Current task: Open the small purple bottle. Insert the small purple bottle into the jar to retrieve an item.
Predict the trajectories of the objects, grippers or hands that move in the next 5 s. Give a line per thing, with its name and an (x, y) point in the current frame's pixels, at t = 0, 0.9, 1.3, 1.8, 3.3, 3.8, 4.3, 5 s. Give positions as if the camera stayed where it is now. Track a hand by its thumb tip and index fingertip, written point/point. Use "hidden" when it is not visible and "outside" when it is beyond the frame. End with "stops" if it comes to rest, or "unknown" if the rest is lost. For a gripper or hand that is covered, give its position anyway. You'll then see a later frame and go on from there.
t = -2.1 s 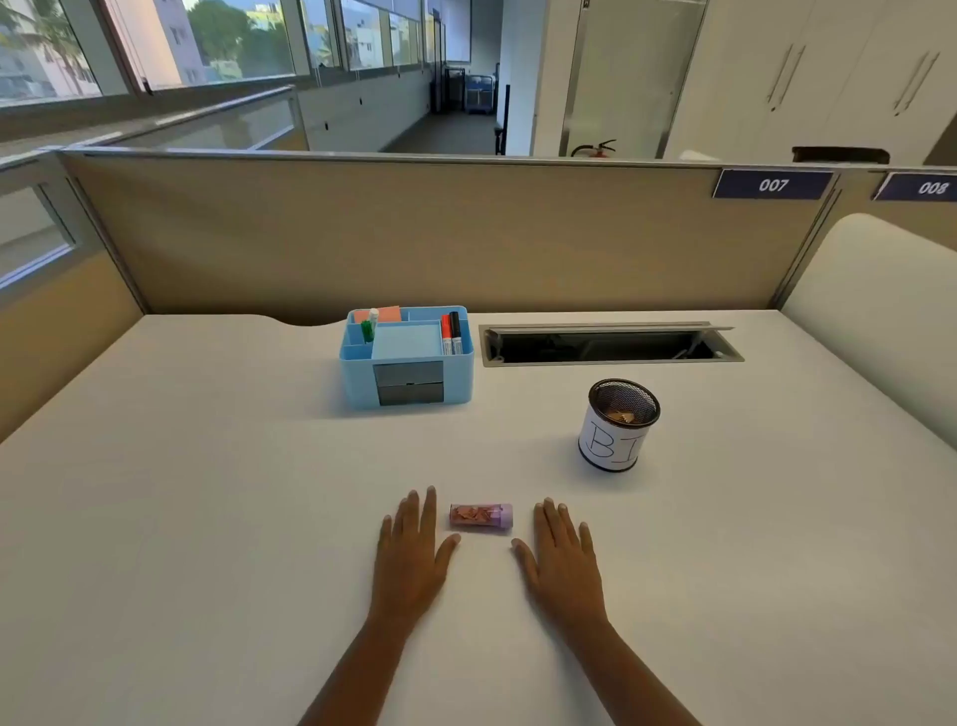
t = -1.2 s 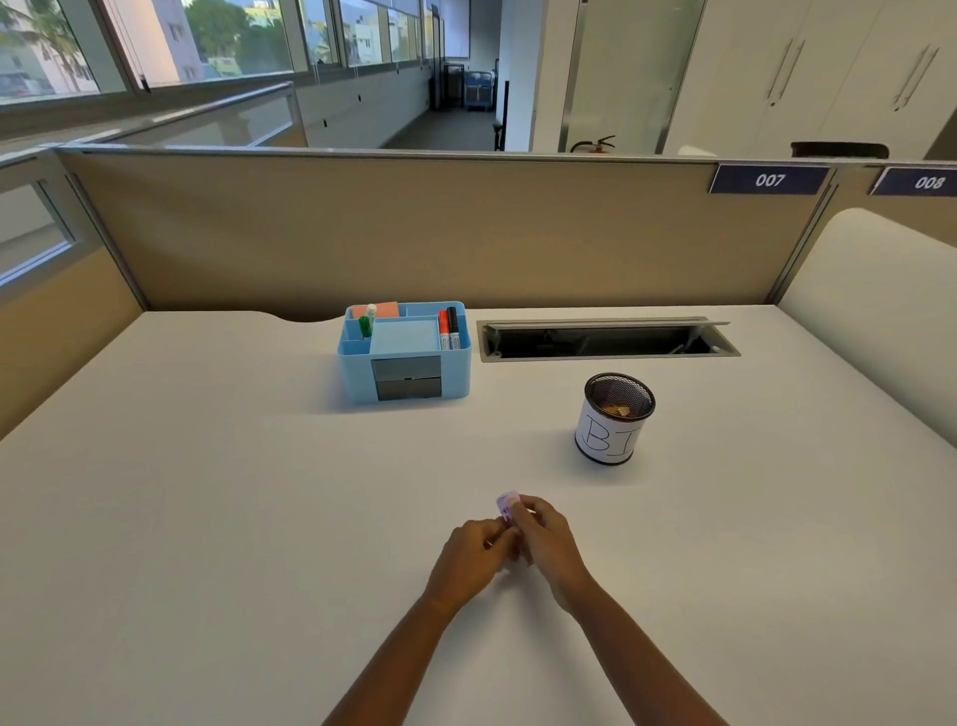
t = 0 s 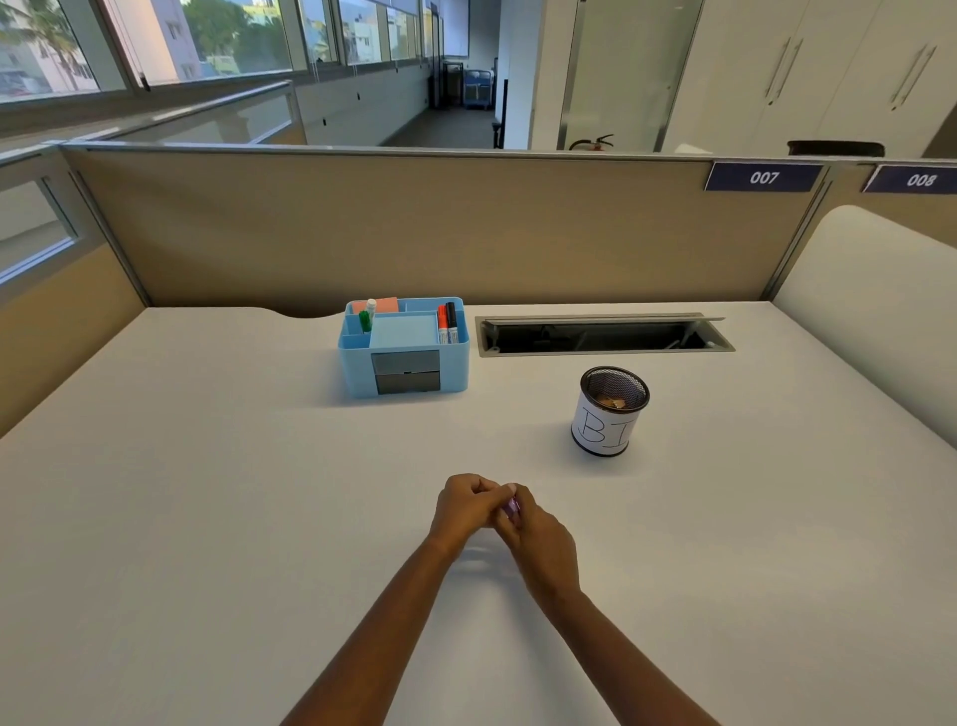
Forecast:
small translucent purple bottle: (513, 510) (511, 507) (514, 505) (523, 524) (650, 370) (647, 379) (637, 383) (632, 374)
small purple bottle cap: (511, 501) (508, 494) (509, 490) (492, 474) (479, 520) stops
left hand: (509, 482)/(505, 496) (508, 485)/(513, 492) (512, 479)/(513, 488) (494, 456)/(490, 459) (611, 428)/(562, 388) (625, 430)/(580, 390) (623, 428)/(571, 389) (618, 435)/(571, 394)
right hand: (497, 499)/(505, 485) (495, 494)/(499, 497) (498, 493)/(501, 484) (513, 505)/(516, 474) (643, 374)/(654, 364) (637, 380)/(642, 373) (630, 379)/(632, 371) (639, 380)/(638, 366)

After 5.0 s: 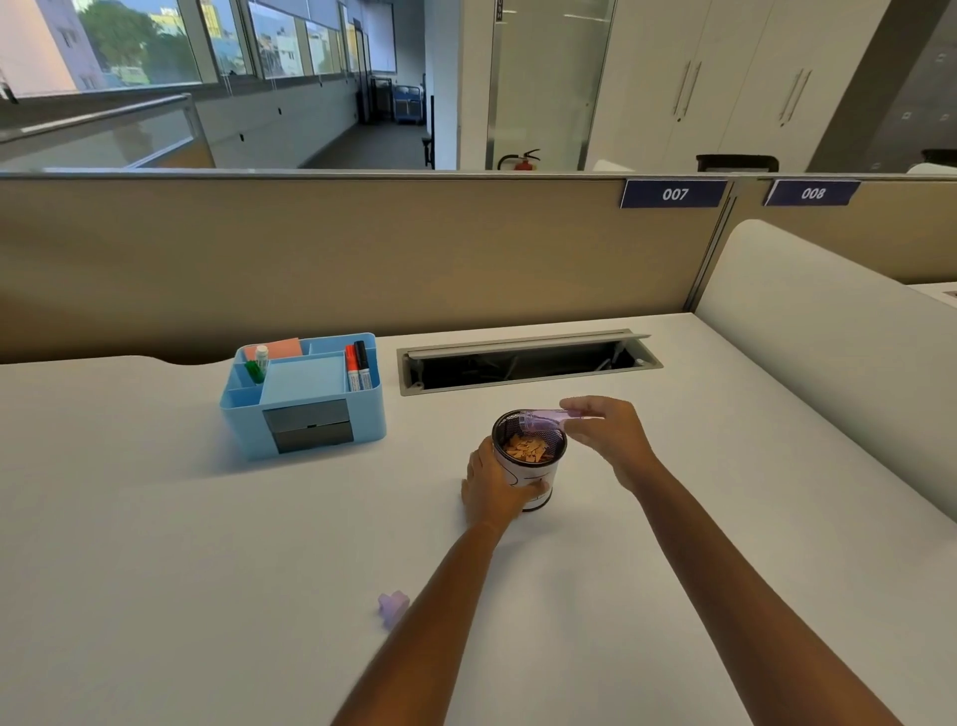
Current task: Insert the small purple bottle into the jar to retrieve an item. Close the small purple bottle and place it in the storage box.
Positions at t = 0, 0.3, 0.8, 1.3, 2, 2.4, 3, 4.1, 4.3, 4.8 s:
small translucent purple bottle: (555, 416) (547, 427) (549, 418) (479, 445) (362, 510) (371, 556) (384, 579) (422, 568) (424, 568) (401, 549)
small purple bottle cap: (393, 606) (393, 606) (393, 606) (393, 606) (392, 609) (418, 560) (415, 567) (422, 535) (423, 534) (373, 530)
left hand: (548, 481)/(497, 436) (537, 480)/(492, 438) (533, 481)/(486, 442) (479, 450)/(470, 441) (370, 521)/(355, 503) (372, 570)/(357, 539) (391, 581)/(376, 551) (414, 562)/(421, 543) (419, 558)/(423, 537) (396, 547)/(405, 533)
right hand: (563, 421)/(563, 404) (568, 422)/(573, 411) (567, 406)/(572, 393) (498, 456)/(491, 448) (378, 613)/(383, 586) (408, 567)/(428, 553) (412, 563)/(413, 542) (390, 604)/(417, 511) (395, 598)/(417, 507) (396, 556)/(393, 521)

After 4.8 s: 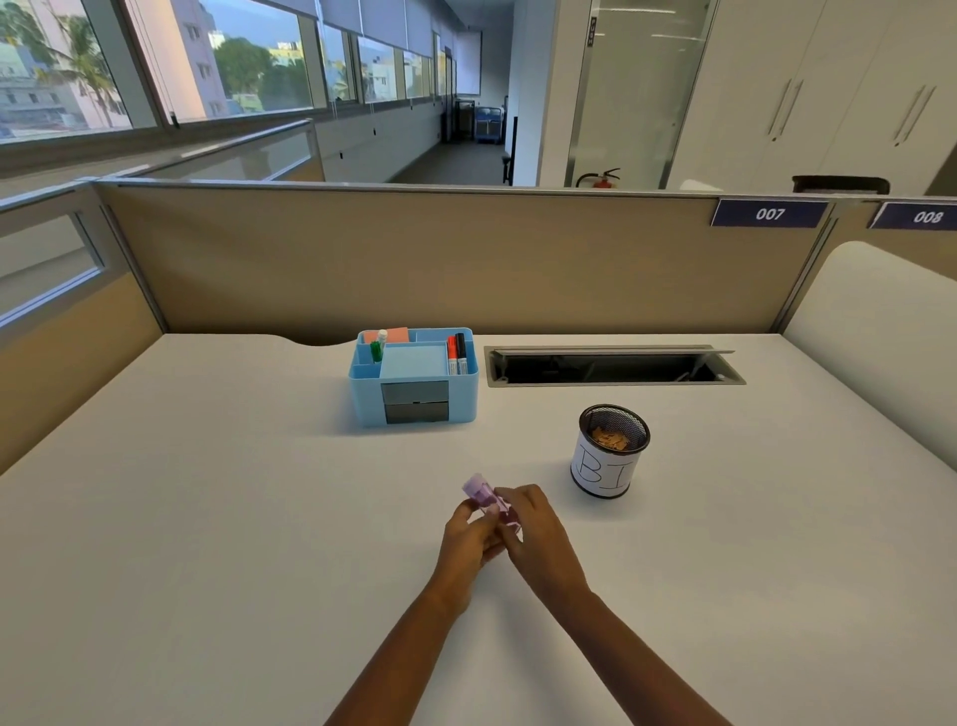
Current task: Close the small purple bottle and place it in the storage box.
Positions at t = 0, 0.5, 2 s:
small translucent purple bottle: (498, 507) (467, 443) (411, 369)
small purple bottle cap: (477, 486) (443, 435) (393, 367)
left hand: (494, 505)/(501, 495) (449, 488)/(427, 464) (407, 482)/(399, 525)
right hand: (495, 511)/(492, 483) (462, 449)/(463, 423) (423, 383)/(413, 353)

